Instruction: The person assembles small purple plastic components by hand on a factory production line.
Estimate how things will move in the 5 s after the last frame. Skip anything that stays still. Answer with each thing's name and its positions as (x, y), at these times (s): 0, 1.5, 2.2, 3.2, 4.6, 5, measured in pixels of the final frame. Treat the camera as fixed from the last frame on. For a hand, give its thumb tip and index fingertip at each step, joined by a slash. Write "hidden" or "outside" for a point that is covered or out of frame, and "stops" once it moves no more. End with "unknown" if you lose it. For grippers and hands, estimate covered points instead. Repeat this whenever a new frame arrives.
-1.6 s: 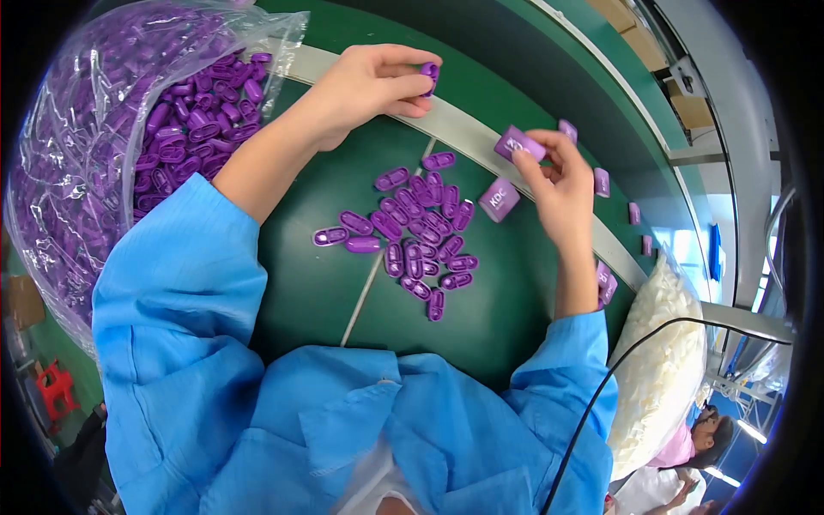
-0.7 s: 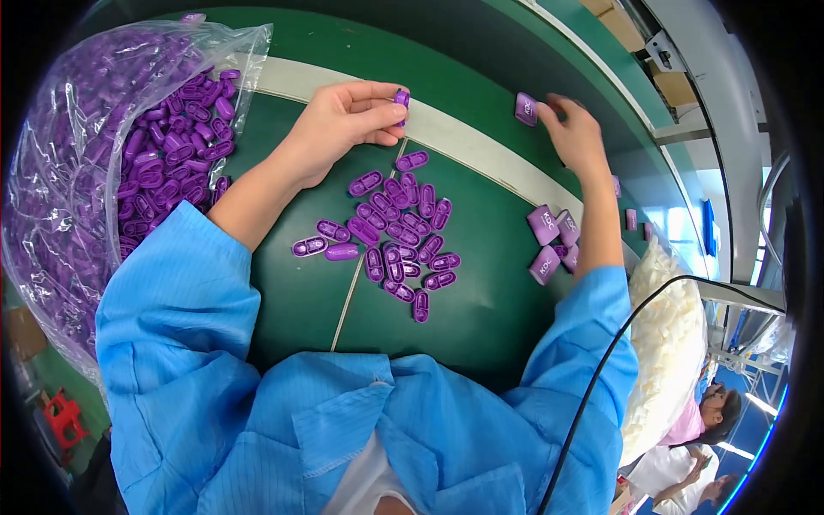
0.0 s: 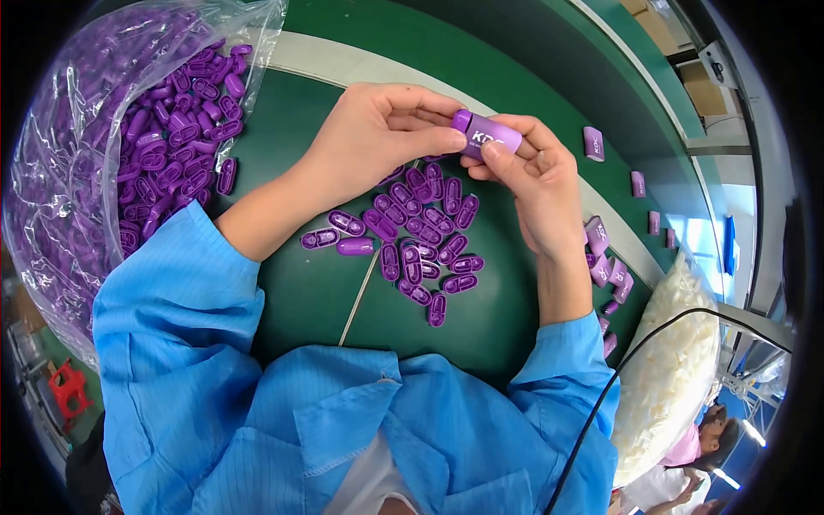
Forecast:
purple KDC shell: (492, 136) (454, 155) (521, 144) (485, 143) (410, 194) (396, 19)
purple KDC shell: (594, 143) (594, 143) (594, 143) (594, 143) (594, 143) (451, 42)
purple oval cap: (461, 121) (426, 150) hidden (458, 128) hidden hidden
left hand: (449, 140)/(462, 113) (439, 43)/(480, 85) (410, 154)/(446, 154) (450, 150)/(459, 123) (401, 50)/(452, 112) (390, 19)/(399, 7)
right hand: (487, 145)/(485, 124) (456, 164)/(453, 138) (525, 144)/(521, 131) (482, 155)/(484, 129) (418, 199)/(422, 164) (461, 9)/(477, 8)

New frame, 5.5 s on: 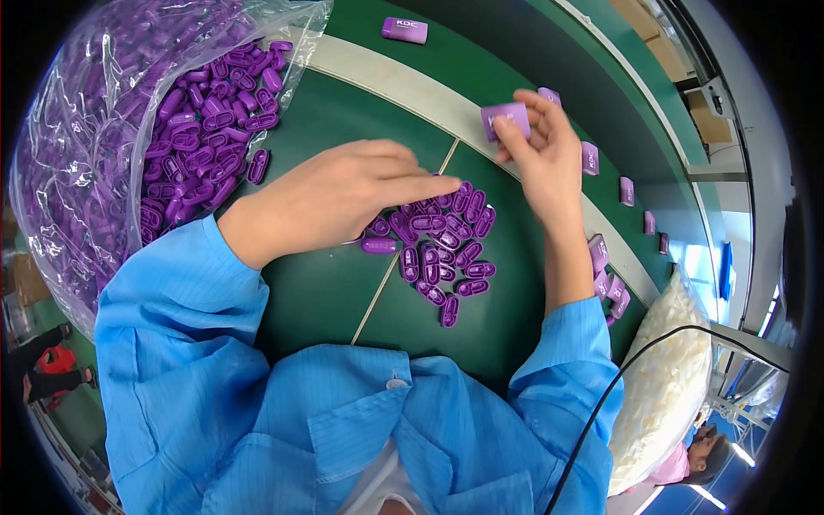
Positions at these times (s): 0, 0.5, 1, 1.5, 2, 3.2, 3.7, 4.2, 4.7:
purple KDC shell: (506, 121) (508, 145) (509, 148) (505, 135) (448, 161) (447, 28) stops
purple KDC shell: (550, 98) (550, 98) (550, 98) (550, 98) (550, 98) (533, 95) (627, 298) hidden hidden
purple KDC shell: (590, 158) (590, 158) (590, 158) (590, 158) (590, 158) (590, 158) (590, 158) (650, 242) (651, 220)
purple KDC shell: (649, 223) (649, 223) (649, 223) (649, 223) (649, 223) (649, 223) (649, 223) (675, 232) (697, 241)
purple oval cap: (439, 155) (477, 120) (485, 135) (484, 122) (425, 156) (431, 21) stops
left hand: (390, 196)/(450, 185) (476, 136)/(483, 115) (475, 144)/(487, 125) (481, 126)/(475, 116) (416, 32)/(476, 91) (483, 82)/(485, 73) (597, 175)/(611, 124) (613, 231)/(627, 212) (622, 216)/(623, 191)
right hand: (498, 122)/(516, 103) (502, 145)/(502, 133) (501, 156)/(506, 139) (502, 139)/(506, 130) (440, 168)/(441, 158) (524, 93)/(555, 95) (630, 296)/(636, 306) (630, 181)/(642, 179) (651, 198)/(658, 191)

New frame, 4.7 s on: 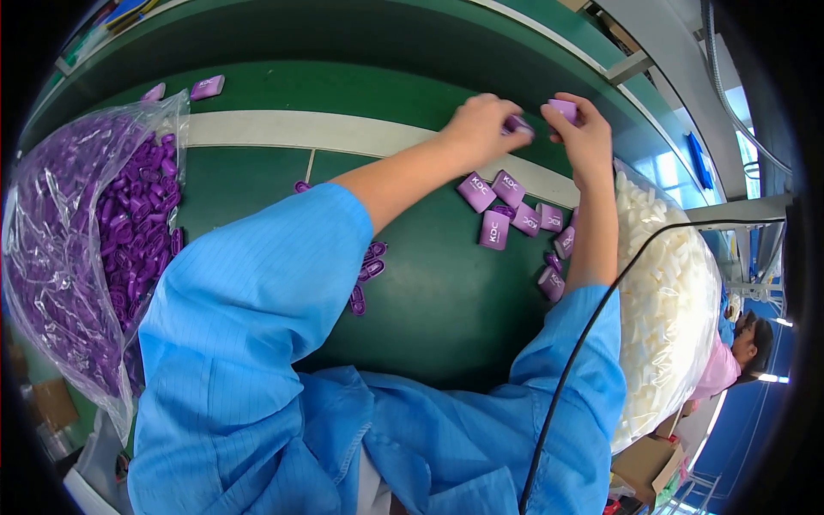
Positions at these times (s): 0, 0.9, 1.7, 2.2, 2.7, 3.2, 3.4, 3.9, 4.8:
purple KDC shell: (561, 111) (341, 155) (342, 140) (330, 146) (330, 140) (326, 187) (323, 187) (313, 174) (332, 84)
purple KDC shell: hidden (519, 109) (519, 109) (519, 109) (519, 109) (519, 109) (519, 109) (519, 109) (469, 83)
purple oval cap: hidden (309, 191) (328, 137) (327, 145) (324, 137) (314, 149) (310, 154) (300, 165) (313, 82)
left hand: (523, 143)/(516, 119) (308, 197)/(313, 184) (341, 149)/(350, 126) (346, 158)/(352, 133) (342, 150)/(343, 124) (317, 94)/(363, 127) (309, 99)/(347, 134) (276, 103)/(333, 132) (316, 73)/(318, 56)
right hand: (544, 110)/(555, 101) (367, 155)/(369, 145) (366, 151)/(371, 131) (370, 163)/(374, 136) (364, 154)/(373, 130) (318, 196)/(324, 178) (309, 201)/(312, 182) (314, 176)/(314, 161) (465, 88)/(486, 80)

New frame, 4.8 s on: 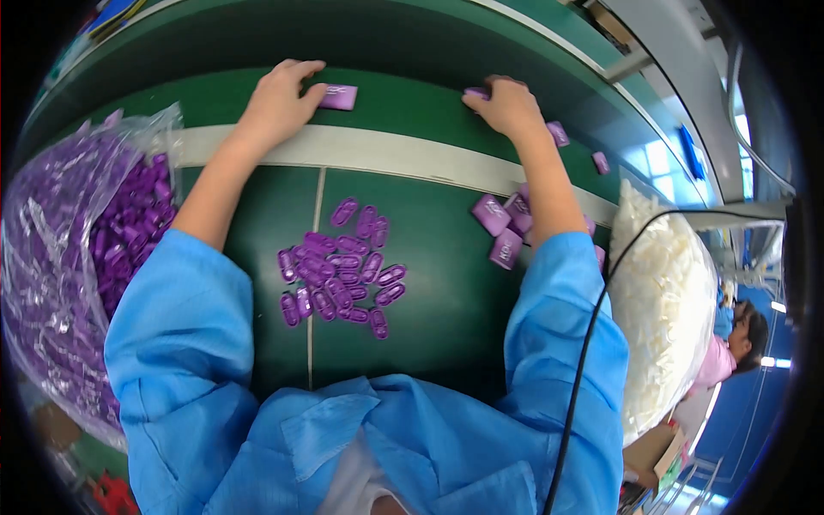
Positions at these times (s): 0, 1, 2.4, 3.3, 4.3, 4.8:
purple KDC shell: (337, 97) (184, 122) stops
purple KDC shell: (478, 94) (382, 168) (384, 177) (384, 178) (231, 105) (231, 105)
purple KDC shell: (558, 133) (558, 133) (558, 133) (558, 133) (428, 138) (386, 171)
purple oval cap: (319, 95) (275, 102) (275, 102) (275, 102) hidden hidden
purple oval cap: (344, 211) (365, 148) (372, 162) (369, 172) (217, 107) (217, 107)
purple oval cap: hidden hidden hidden hidden (322, 246) (356, 159)
left hand: (320, 84)/(319, 65) (361, 168)/(367, 153) (365, 179)/(373, 156) (363, 193)/(364, 155) (320, 226)/(327, 207) (360, 169)/(370, 150)
right hand: (471, 97)/(490, 87) (394, 170)/(387, 159) (395, 179)/(388, 160) (386, 188)/(388, 164) (419, 142)/(428, 128) (389, 175)/(383, 165)

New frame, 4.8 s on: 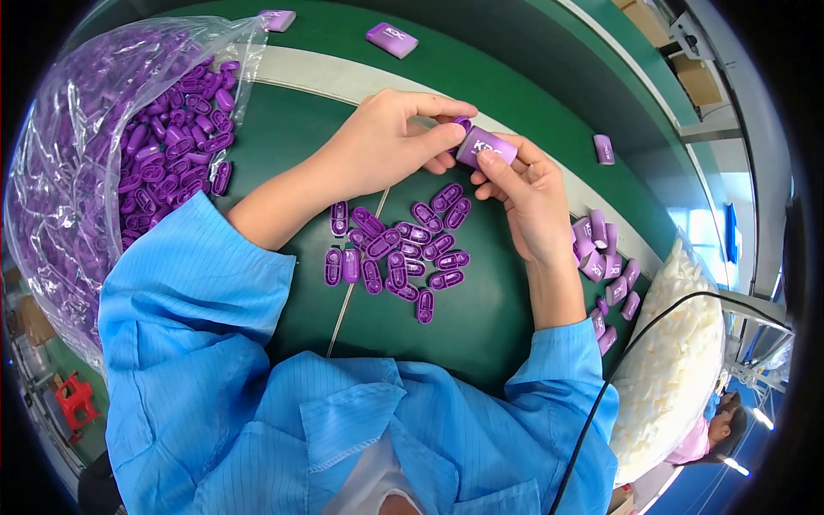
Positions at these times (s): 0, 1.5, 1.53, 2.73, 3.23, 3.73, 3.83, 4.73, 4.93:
purple KDC shell: (487, 149) (482, 139) (486, 133) (359, 34) stops
purple KDC shell: (603, 149) (603, 149) (603, 149) (491, 151) (493, 154) (489, 156) (488, 150) (446, 160) (488, 128)
purple oval cap: (461, 126) (458, 126) (463, 119) (342, 28) (342, 28) (342, 28) (342, 28) hidden hidden
purple oval cap: (445, 197) (445, 197) (445, 197) (460, 132) (468, 139) (465, 142) (464, 137) (421, 157) (467, 125)
left hand: (457, 138)/(469, 123) (460, 145)/(468, 118) (461, 138)/(466, 116) (458, 149)/(476, 122) (459, 149)/(470, 124) (463, 160)/(472, 133) (467, 155)/(474, 130) (452, 60)/(479, 114) (491, 105)/(491, 108)
right hand: (485, 155)/(478, 142) (482, 149)/(480, 136) (482, 141)/(477, 132) (494, 155)/(485, 141) (487, 163)/(486, 143) (481, 169)/(487, 142) (483, 161)/(489, 137) (439, 169)/(433, 146) (488, 132)/(489, 117)

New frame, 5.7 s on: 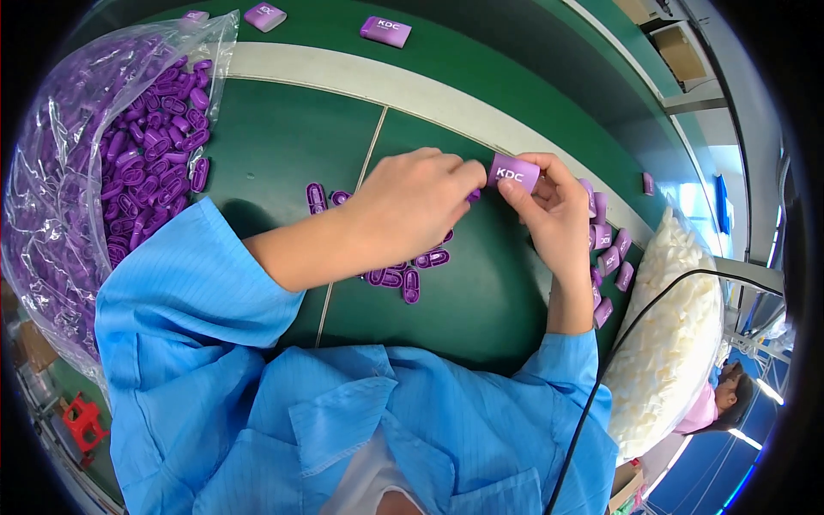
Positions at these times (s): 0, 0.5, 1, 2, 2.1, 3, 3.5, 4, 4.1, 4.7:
purple KDC shell: (514, 173) (467, 123) (475, 128) (496, 134) (482, 143) (485, 134) (474, 108) (465, 98) (458, 98) (477, 93)
purple oval cap: (472, 194) (441, 116) (450, 122) (418, 166) (418, 165) (457, 129) (454, 109) (452, 108) (444, 108) hidden
left hand: (465, 207)/(475, 178) (439, 127)/(450, 105) (440, 137)/(446, 114) (409, 160)/(443, 130) (405, 165)/(431, 141) (452, 144)/(457, 123) (459, 121)/(455, 97) (448, 110)/(451, 86) (460, 80)/(456, 66) (469, 109)/(463, 81)
right hand: (501, 186)/(512, 161) (463, 132)/(465, 119) (472, 138)/(472, 121) (495, 136)/(492, 132) (482, 145)/(477, 139) (480, 144)/(479, 125) (478, 117)/(483, 99) (474, 109)/(475, 89) (473, 106)/(472, 87) (481, 106)/(480, 86)

